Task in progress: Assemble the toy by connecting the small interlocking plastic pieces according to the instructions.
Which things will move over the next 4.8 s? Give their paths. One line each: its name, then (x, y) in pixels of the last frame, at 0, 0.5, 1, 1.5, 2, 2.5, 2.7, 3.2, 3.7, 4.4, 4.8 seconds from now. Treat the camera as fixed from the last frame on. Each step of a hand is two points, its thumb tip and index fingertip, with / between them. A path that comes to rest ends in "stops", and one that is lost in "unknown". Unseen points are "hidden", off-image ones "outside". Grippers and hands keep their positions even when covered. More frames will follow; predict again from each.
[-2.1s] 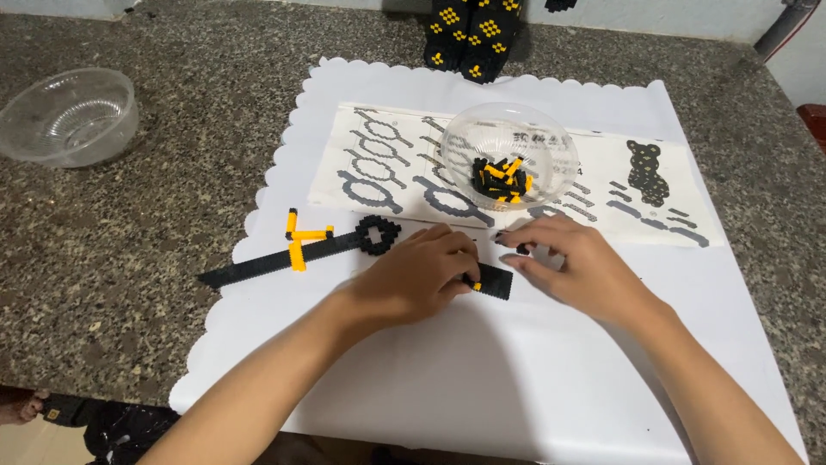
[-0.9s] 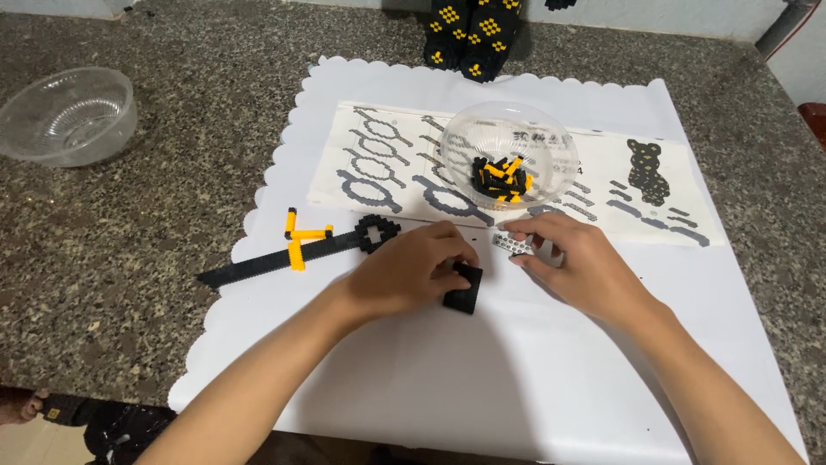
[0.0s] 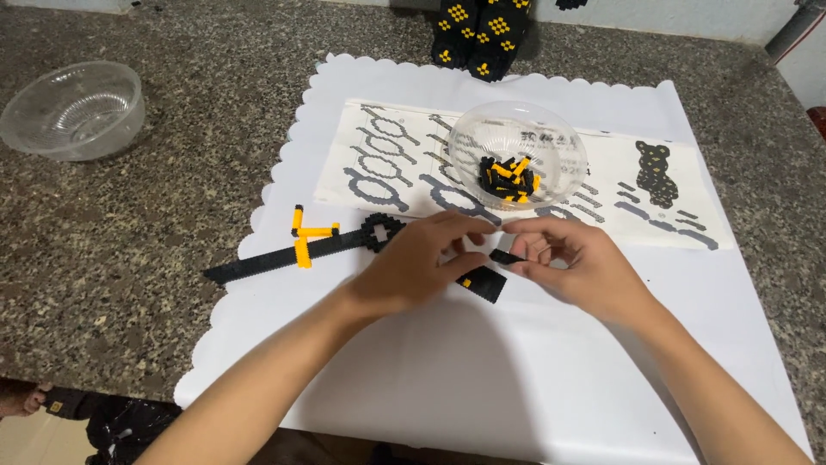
small flat black brick strip: (507, 258) (503, 248) (507, 258) (511, 256) (506, 237) (504, 255) (509, 255) (511, 252) (513, 256) (517, 254) (514, 240)
left hand: (485, 255)/(493, 233) (497, 260)/(497, 242) (500, 257)/(509, 246) (499, 260)/(507, 248) (488, 240)/(492, 226) (503, 252)/(506, 236) (505, 253)/(512, 238) (501, 247)/(508, 231) (509, 259)/(514, 245) (508, 263)/(511, 251) (502, 245)/(511, 232)
right hand: (519, 273)/(507, 232) (516, 270)/(507, 250) (507, 275)/(500, 269) (526, 254)/(518, 241) (517, 246)/(511, 229) (505, 272)/(501, 263) (508, 274)/(503, 258) (508, 270)/(503, 256) (508, 272)/(507, 245) (514, 275)/(517, 250) (512, 258)/(514, 232)

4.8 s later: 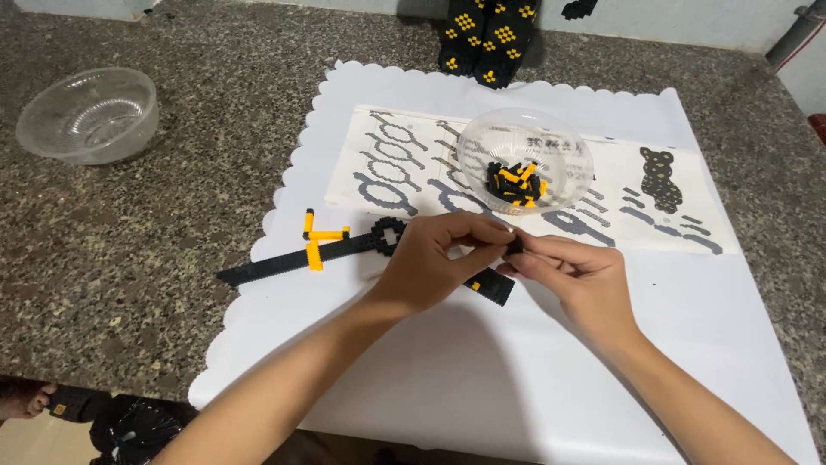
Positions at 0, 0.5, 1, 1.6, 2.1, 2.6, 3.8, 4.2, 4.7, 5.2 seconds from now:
small flat black brick strip: (514, 245) (503, 268) (529, 260) (529, 269) stops
yellow L-shaped piece with black tips: hidden hidden hidden hidden hidden (511, 178) (524, 286) (522, 284) (529, 274) (574, 262)
tiny black brick: hidden (492, 242) (485, 214) (475, 245) (483, 249) (490, 254) hidden hidden hidden hidden
left hand: (501, 251)/(510, 238) (485, 242)/(493, 235) (470, 217)/(476, 209) (467, 244)/(474, 240) (474, 253)/(478, 249) (470, 245)/(472, 242) (511, 263)/(515, 248) (507, 260)/(517, 248) (509, 256)/(515, 245) (489, 258)/(494, 255)
right hand: (512, 264)/(514, 237) (504, 276)/(501, 272) (514, 260)/(508, 250) (494, 301)/(495, 261) (506, 274)/(503, 252) (511, 183)/(503, 161) (532, 270)/(511, 265) (523, 271)/(511, 261) (521, 264)/(522, 236) (568, 249)/(560, 247)

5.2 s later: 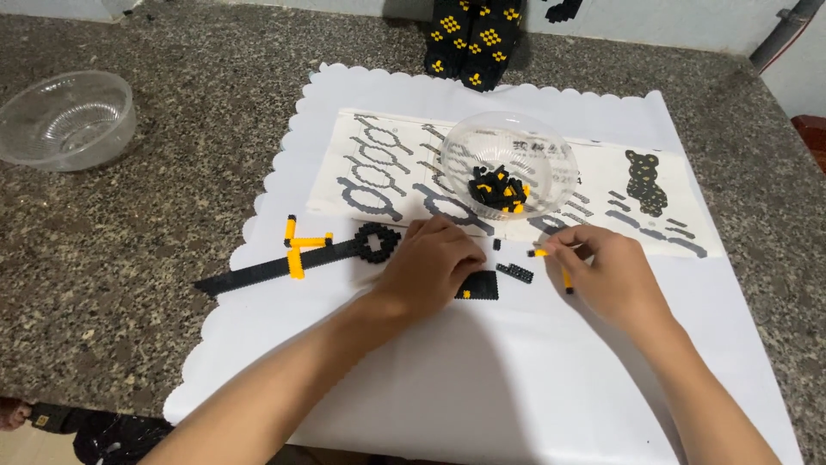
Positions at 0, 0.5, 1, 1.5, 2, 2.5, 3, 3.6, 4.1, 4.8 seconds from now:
small white plastic hammer: hidden hidden hidden hidden hidden (447, 242) (481, 265) (483, 261) (479, 269) (471, 266)
left hand: (479, 263)/(484, 260) (461, 281)/(473, 281) (464, 290)/(474, 281) (464, 293)/(472, 283) (463, 293)/(473, 281) (429, 251)/(424, 239) (459, 261)/(465, 269) (454, 262)/(465, 256) (452, 273)/(459, 268) (444, 270)/(452, 264)
right hand: (557, 253)/(548, 252) (486, 292)/(485, 279) (491, 294)/(490, 280) (489, 291)/(488, 279) (489, 295)/(488, 279) (495, 295)/(484, 267) (496, 293)/(490, 263) (501, 292)/(495, 264) (498, 294)/(490, 265) (498, 291)/(488, 266)

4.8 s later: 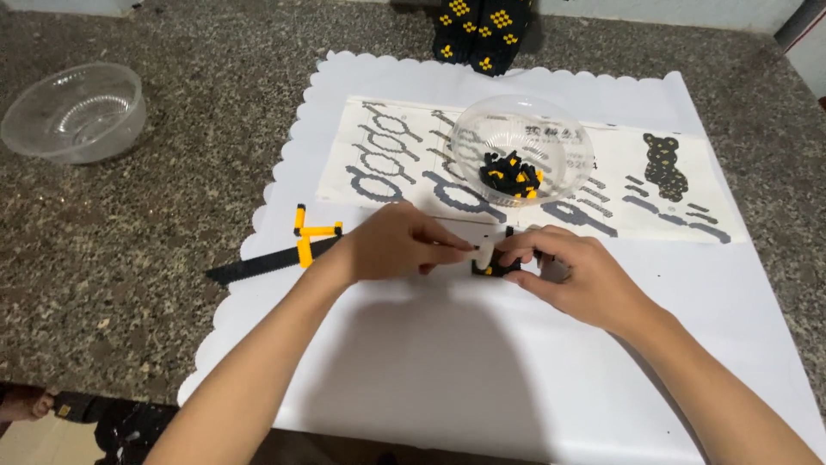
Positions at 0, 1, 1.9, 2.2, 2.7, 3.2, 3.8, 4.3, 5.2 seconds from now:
small white plastic hammer: (483, 252) (480, 209) (461, 249) (462, 248) (371, 246) stops
small yellow brick: hidden hidden hidden (505, 200) (512, 178) (495, 253) (499, 255) (483, 267) hidden
left hand: (455, 257)/(463, 252) (460, 215)/(470, 204) (449, 243)/(451, 241) (448, 241)/(451, 239) (453, 230)/(462, 219) (488, 261)/(499, 245) (488, 250)/(499, 245) (484, 238)/(487, 231) (468, 220)/(473, 209)
right hand: (510, 279)/(500, 254) (508, 277)/(500, 257) (521, 202)/(495, 189) (518, 199)/(505, 192) (523, 181)/(521, 177) (508, 266)/(511, 232) (508, 272)/(505, 217) (489, 280)/(492, 215) (492, 276)/(480, 254)

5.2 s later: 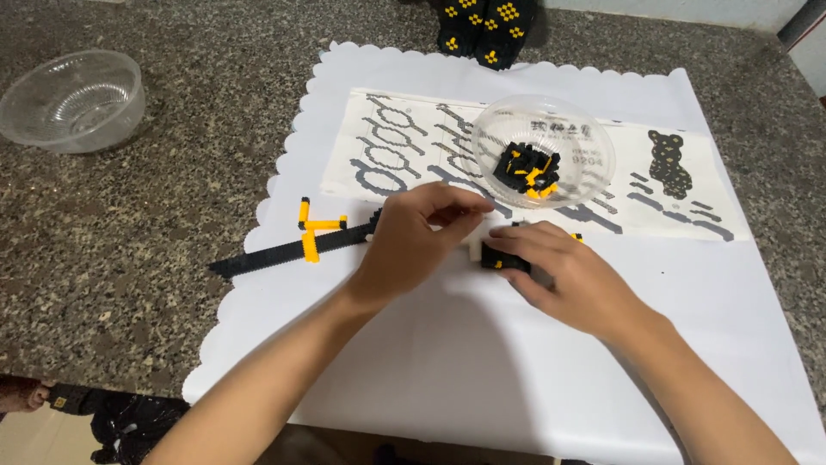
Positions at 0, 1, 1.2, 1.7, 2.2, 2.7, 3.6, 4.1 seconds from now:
black brick block with yellow spot: (505, 256) (488, 264) stops
small white plastic hammer: (474, 248) (474, 248) (474, 248) (474, 248) (474, 248) (474, 248) (474, 233) (507, 231)
left hand: (480, 214)/(486, 203) (487, 248)/(496, 235) (485, 251)/(496, 242) (486, 255)/(492, 249) (483, 254)/(489, 251) (486, 255)/(491, 257) (459, 238)/(462, 226) (491, 235)/(502, 237)
right hand: (502, 271)/(490, 248) (513, 265)/(505, 237) (516, 266)/(506, 241) (511, 267)/(504, 244) (508, 263)/(503, 242) (499, 263)/(498, 243) (500, 277)/(505, 224) (501, 285)/(501, 231)

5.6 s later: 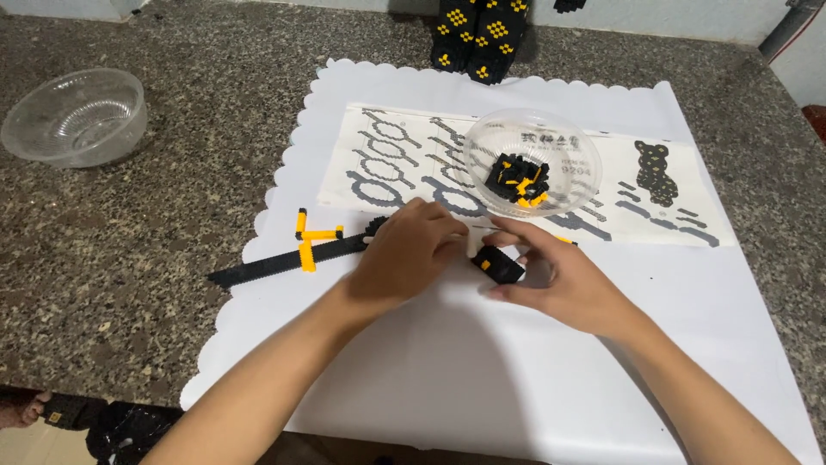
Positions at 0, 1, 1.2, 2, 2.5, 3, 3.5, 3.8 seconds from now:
small white plastic hammer: (472, 240) (389, 235) stops
clear plastic bowl of black and yellow bricks: (532, 163) (532, 163) (532, 163) (550, 195) (554, 199) (540, 176) stops
tiny yellow brick: hidden hidden hidden hidden (536, 229) (555, 232) (500, 268) (502, 268)
left hand: (458, 240)/(464, 234) (486, 278)/(486, 267) (493, 277)/(494, 259) (499, 279)/(496, 258) (503, 281)/(494, 268) (487, 261)/(500, 231) (497, 269)/(507, 254) (494, 268)/(499, 259)
right hand: (495, 296)/(492, 219) (534, 216)/(546, 204) (525, 223)/(557, 180) (566, 222)/(561, 214) (550, 243)/(539, 224) (565, 229)/(557, 219) (519, 277)/(504, 263) (520, 277)/(506, 247)

